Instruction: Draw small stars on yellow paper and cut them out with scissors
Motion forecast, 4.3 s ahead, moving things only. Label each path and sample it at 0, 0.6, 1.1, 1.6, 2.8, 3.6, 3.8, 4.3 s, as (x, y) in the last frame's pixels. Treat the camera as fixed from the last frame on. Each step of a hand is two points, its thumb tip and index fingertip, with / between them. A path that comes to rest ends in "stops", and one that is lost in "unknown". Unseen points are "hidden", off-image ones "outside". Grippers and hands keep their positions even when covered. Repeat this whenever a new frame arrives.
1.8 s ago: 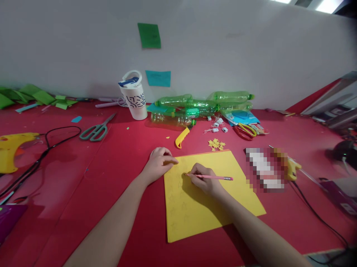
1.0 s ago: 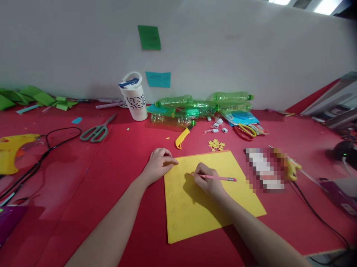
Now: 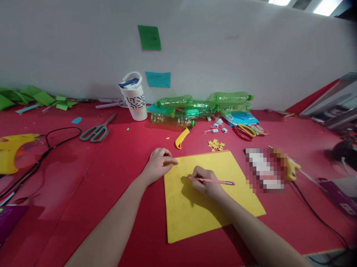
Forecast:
pink pencil: (212, 180) (214, 177) (219, 190) (218, 188) (219, 188) (219, 187) (219, 188) (216, 190)
right hand: (183, 181)/(184, 183) (182, 178)/(184, 180) (184, 188)/(186, 188) (185, 189)/(186, 191) (185, 185)/(187, 188) (188, 188)/(190, 190) (187, 188)/(188, 190) (182, 187)/(184, 190)

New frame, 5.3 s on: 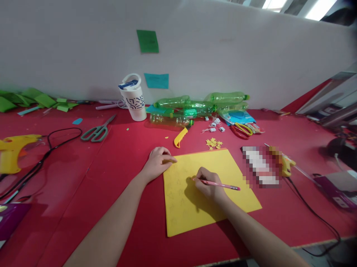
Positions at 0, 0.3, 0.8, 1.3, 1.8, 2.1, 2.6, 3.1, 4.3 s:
pink pencil: (216, 184) (216, 186) (214, 189) (215, 185) (215, 179) (219, 191) (218, 190) (217, 190) (220, 190)
right hand: (185, 182)/(188, 184) (186, 184)/(186, 186) (184, 186)/(185, 189) (183, 185)/(185, 187) (183, 178)/(186, 183) (184, 190)/(186, 189) (185, 192)/(187, 195) (186, 192)/(187, 194) (189, 191)/(190, 193)

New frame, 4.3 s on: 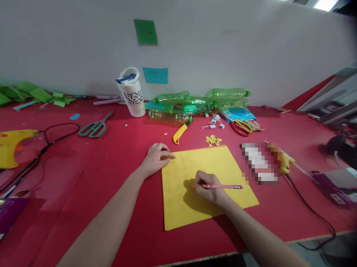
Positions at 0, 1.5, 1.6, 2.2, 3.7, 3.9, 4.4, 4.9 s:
pink pencil: (218, 186) (215, 189) (216, 189) (219, 188) (217, 187) (218, 187) (207, 171) (207, 180)
yellow paper sheet: (204, 184) (204, 184) (204, 184) (204, 184) (204, 184) (202, 188) (199, 178) (195, 173)
left hand: (158, 159)/(163, 159) (158, 159)/(163, 159) (158, 159)/(163, 159) (158, 159)/(163, 159) (157, 160)/(156, 156) (156, 161)/(154, 157) (149, 155)/(154, 143) (153, 160)/(158, 152)
right hand: (187, 187)/(188, 189) (183, 186)/(184, 190) (184, 186)/(185, 189) (187, 186)/(188, 187) (184, 188)/(186, 190) (184, 187)/(185, 189) (175, 171)/(178, 175) (176, 185)/(177, 186)

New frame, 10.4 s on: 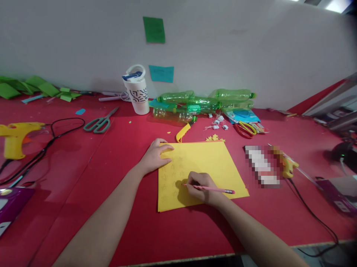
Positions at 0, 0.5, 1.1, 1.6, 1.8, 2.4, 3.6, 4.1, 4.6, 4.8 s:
pink pencil: (209, 188) (210, 181) (213, 191) (212, 192) (210, 192) (211, 191) (213, 192) (209, 194) (211, 195) (213, 195)
left hand: (158, 160)/(162, 151) (152, 153)/(161, 150) (153, 156)/(160, 147) (165, 175)/(170, 160) stops
right hand: (179, 187)/(180, 190) (178, 180)/(180, 184) (179, 193)/(179, 193) (178, 193)/(181, 195) (178, 194)/(181, 196) (178, 188)/(181, 191) (181, 193)/(183, 195) (176, 192)/(178, 195) (177, 191)/(180, 195) (179, 191)/(181, 194)

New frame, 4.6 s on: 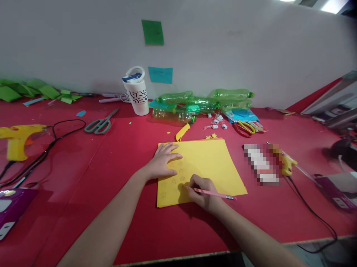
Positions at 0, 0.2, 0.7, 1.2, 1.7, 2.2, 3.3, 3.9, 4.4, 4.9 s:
pink pencil: (211, 193) (212, 193) (214, 193) (211, 199) (211, 200) (214, 187) (253, 183) (219, 149) (228, 145) (233, 177)
yellow paper sheet: (197, 171) (197, 171) (197, 171) (197, 171) (197, 171) (199, 172) (193, 193) (186, 192) (178, 188) (170, 187)
right hand: (177, 190)/(180, 193) (179, 189)/(181, 192) (182, 190)/(183, 192) (179, 194)/(180, 196) (178, 196)/(179, 199) (179, 187)/(182, 189) (209, 169)/(202, 169) (199, 142)/(199, 141) (205, 140)/(205, 140) (214, 163)/(209, 158)

